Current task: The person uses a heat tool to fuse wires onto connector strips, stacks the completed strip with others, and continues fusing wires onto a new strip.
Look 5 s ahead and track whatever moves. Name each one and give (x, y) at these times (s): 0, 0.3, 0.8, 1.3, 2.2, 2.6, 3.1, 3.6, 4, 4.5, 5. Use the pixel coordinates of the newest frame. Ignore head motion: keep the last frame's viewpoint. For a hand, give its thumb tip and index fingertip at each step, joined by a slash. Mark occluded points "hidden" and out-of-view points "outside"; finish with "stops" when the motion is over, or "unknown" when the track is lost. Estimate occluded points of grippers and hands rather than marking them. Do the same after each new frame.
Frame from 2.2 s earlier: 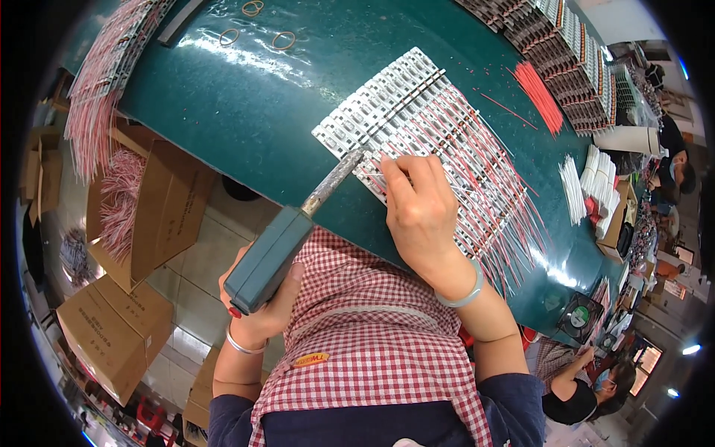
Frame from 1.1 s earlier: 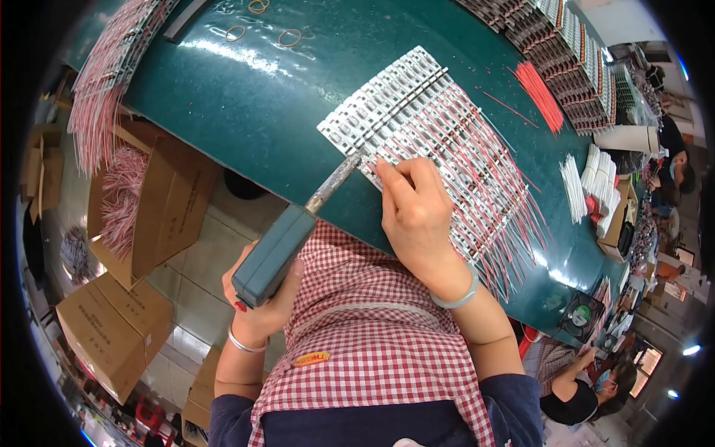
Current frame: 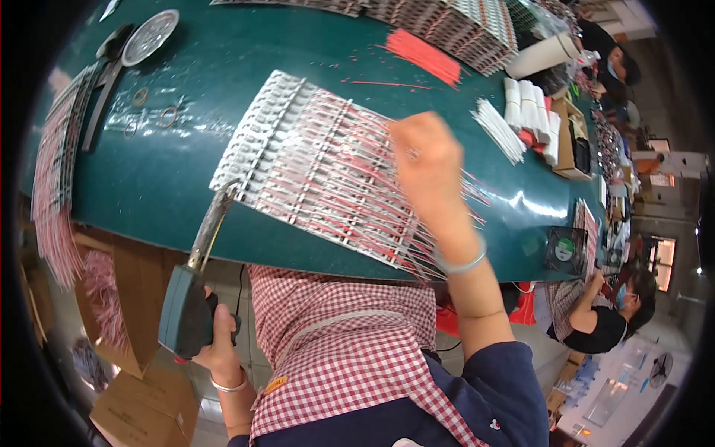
dark green soldering gun: (192, 291) (190, 285) (192, 293) (210, 300) (229, 295) (210, 301) (188, 267) (176, 279) (133, 366) (160, 392) (134, 319)
white connector panel with red and white wires: (326, 170) (326, 170) (326, 170) (326, 170) (326, 170) (326, 170) (344, 165) (287, 220) (133, 163) (54, 187) (55, 155)
left hand: (219, 307)/(196, 290) (216, 299)/(195, 282) (220, 305)/(197, 290) (233, 315)/(212, 301) (246, 307)/(234, 301) (234, 314)/(216, 300) (217, 281)/(209, 262) (200, 286)/(193, 271) (148, 361)/(134, 354) (170, 383)/(159, 378) (151, 317)/(140, 303)
right hand: (399, 143)/(396, 133) (483, 123)/(485, 118) (490, 108)/(489, 98) (273, 214)/(263, 206) unknown

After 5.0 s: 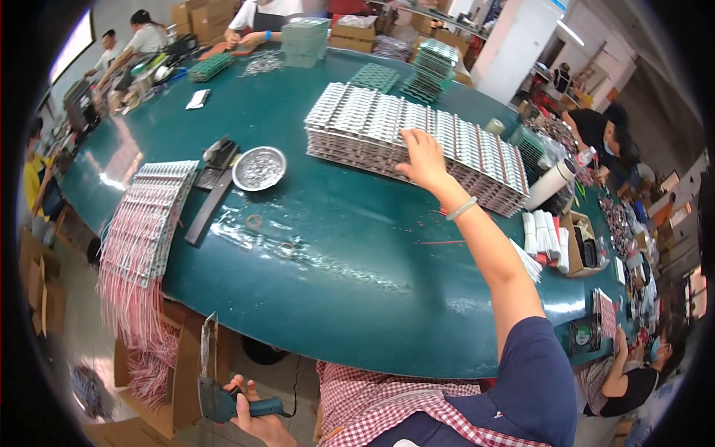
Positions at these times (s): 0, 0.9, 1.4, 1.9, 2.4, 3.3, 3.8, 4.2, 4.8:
dark green soldering gun: (218, 393) (265, 351) (273, 343) (298, 364) (312, 360) (345, 372) (380, 343) (408, 336) (415, 332)
white connector panel: (369, 112) (361, 312) (363, 313) (365, 295) stops
small bunch of red wires: hidden hidden hidden (465, 211) (478, 213) (485, 248) (467, 287) stops
left hand: (238, 396)/(227, 383) (286, 364)/(278, 348) (296, 350)/(286, 337) (328, 373)/(307, 354) (341, 368)/(321, 353) (378, 387)/(348, 360) (400, 363)/(384, 339) (422, 348)/(414, 339) (426, 342)/(421, 334)
right hand: (398, 158)/(400, 128) (396, 376)/(395, 355) (448, 229)/(457, 209) (455, 217)/(456, 211) (472, 213)/(468, 209) (475, 276)/(472, 277) (455, 287)/(452, 279) (454, 295)/(451, 283) (453, 294)/(450, 283)

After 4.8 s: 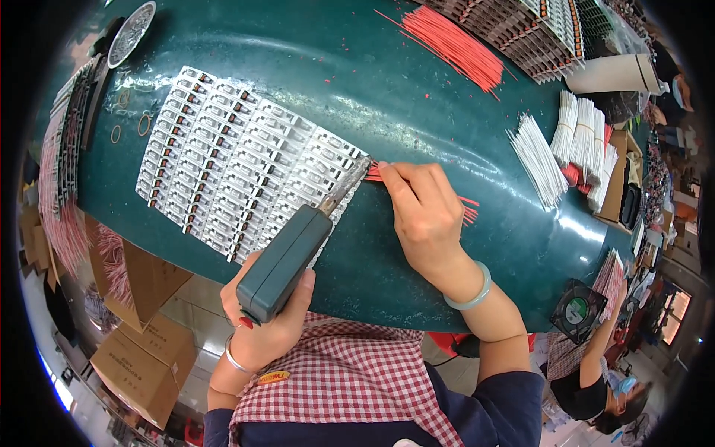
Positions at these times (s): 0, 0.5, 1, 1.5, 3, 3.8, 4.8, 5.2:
dark green soldering gun: (290, 255) (270, 263) (277, 269) (285, 268) (231, 272) (286, 279) (280, 289) (285, 288)
small bunch of red wires: (420, 188) (419, 188) (418, 193) (415, 195) (414, 198) (410, 206) (404, 214) (403, 215)
left hand: (307, 275)/(299, 260) (296, 284)/(282, 263) (297, 288)/(285, 269) (300, 287)/(292, 272) (278, 312)/(253, 270) (300, 301)/(292, 284) (294, 308)/(285, 291) (295, 308)/(289, 294)
right hand: (397, 185)/(389, 165) (396, 189)/(391, 164) (394, 189)/(389, 172) (389, 191)/(382, 176) (389, 198)/(386, 175) (384, 201)/(376, 186) (380, 209)/(372, 196) (378, 221)/(372, 196)

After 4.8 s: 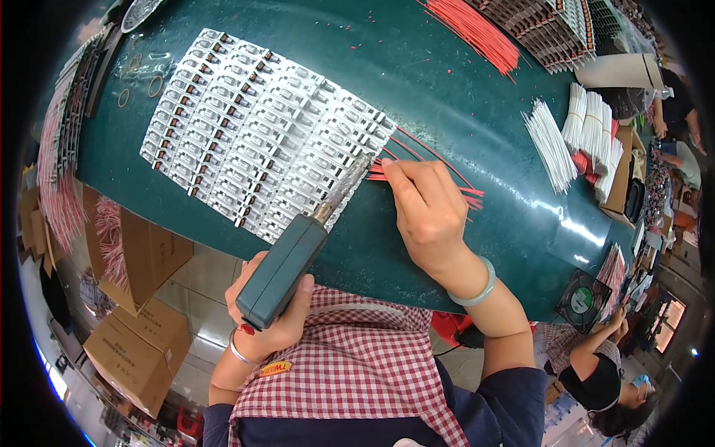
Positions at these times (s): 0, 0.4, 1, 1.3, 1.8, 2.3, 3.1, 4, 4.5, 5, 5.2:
dark green soldering gun: (289, 260) (295, 260) (280, 269) (286, 270) (290, 269) (278, 276) (287, 278) (277, 286) (282, 284) (272, 290) (273, 292)
small bunch of red wires: (425, 183) (424, 184) (424, 185) (418, 192) (417, 195) (417, 196) (411, 208) (403, 218) (403, 217) (401, 220) (396, 224)
left hand: (303, 282)/(296, 263) (305, 282)/(299, 265) (297, 290)/(289, 269) (299, 290)/(292, 272) (299, 289)/(293, 276) (292, 296)/(283, 275) (295, 294)/(290, 282) (289, 303)/(282, 288) (290, 302)/(283, 290) (285, 306)/(276, 289) (286, 308)/(278, 293)
right hand: (399, 179)/(393, 163) (397, 190)/(394, 163) (397, 179)/(393, 166) (393, 196)/(389, 171) (389, 197)/(387, 173) (392, 192)/(384, 175) (384, 206)/(380, 183) (377, 219)/(373, 195) (374, 217)/(371, 194) (374, 220)/(370, 200) (373, 226)/(367, 204)

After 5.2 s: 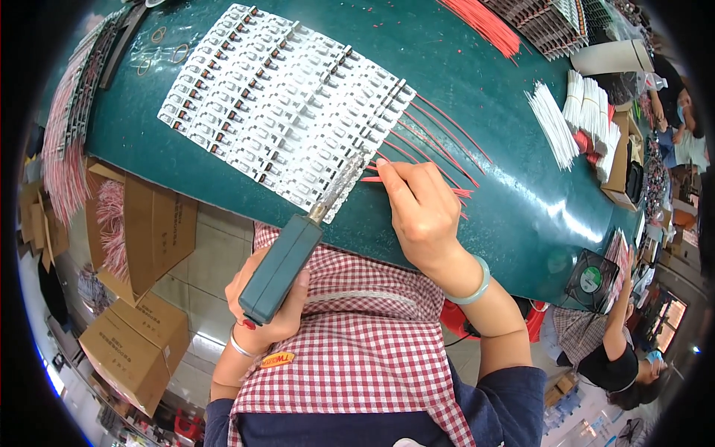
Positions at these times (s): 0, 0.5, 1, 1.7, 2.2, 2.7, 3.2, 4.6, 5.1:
dark green soldering gun: (287, 258) (294, 258) (279, 266) (289, 267) (276, 274) (279, 277) (282, 271) stops
small bunch of red wires: (417, 184) (416, 185) (416, 186) (409, 198) (408, 199) (405, 206) (406, 199) (403, 205) (403, 207)
left hand: (300, 276)/(293, 259) (302, 277)/(297, 263) (294, 285)/(286, 266) (295, 285)/(291, 271) (291, 290)/(283, 273) (291, 294)/(282, 277) (293, 289)/(285, 273) stops
right hand: (393, 188)/(389, 163) (391, 183)/(383, 163) (391, 185)/(386, 164) (384, 188)/(379, 174) (385, 191)/(379, 174) (380, 198)/(372, 184) (380, 191)/(378, 177) (379, 195)/(374, 183) (377, 193)/(374, 185)

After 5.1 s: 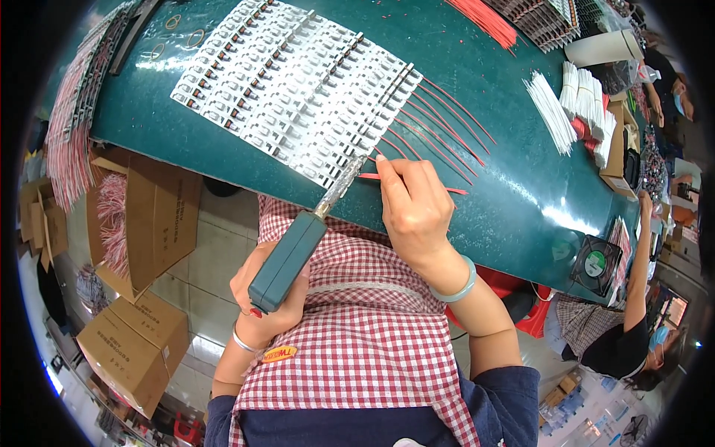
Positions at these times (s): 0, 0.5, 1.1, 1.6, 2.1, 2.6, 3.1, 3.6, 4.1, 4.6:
dark green soldering gun: (294, 250) (278, 258) (279, 256) (274, 251) (289, 252) (295, 250) (280, 255) (272, 259) (259, 260) (289, 264)
small bunch of red wires: (413, 182) (413, 182) (418, 179) (418, 173) (413, 177) (413, 178) (412, 177) (415, 190) (455, 201) (407, 195)
left hand: (301, 267)/(297, 254) (294, 276)/(285, 260) (296, 273)/(286, 254) (297, 274)/(287, 256) (301, 272)/(294, 256) (302, 269)/(297, 257) (297, 275)/(288, 258) (293, 275)/(280, 259) (291, 281)/(282, 264) (299, 283)/(292, 269)
right hand: (388, 170)/(386, 161) (387, 171)/(385, 161) (390, 170)/(392, 155) (386, 159)/(397, 154) (377, 162)/(386, 163) (377, 163)/(386, 162) (374, 164)/(386, 162) (391, 183)/(382, 169) (386, 201)/(387, 194) (379, 185)/(370, 173)

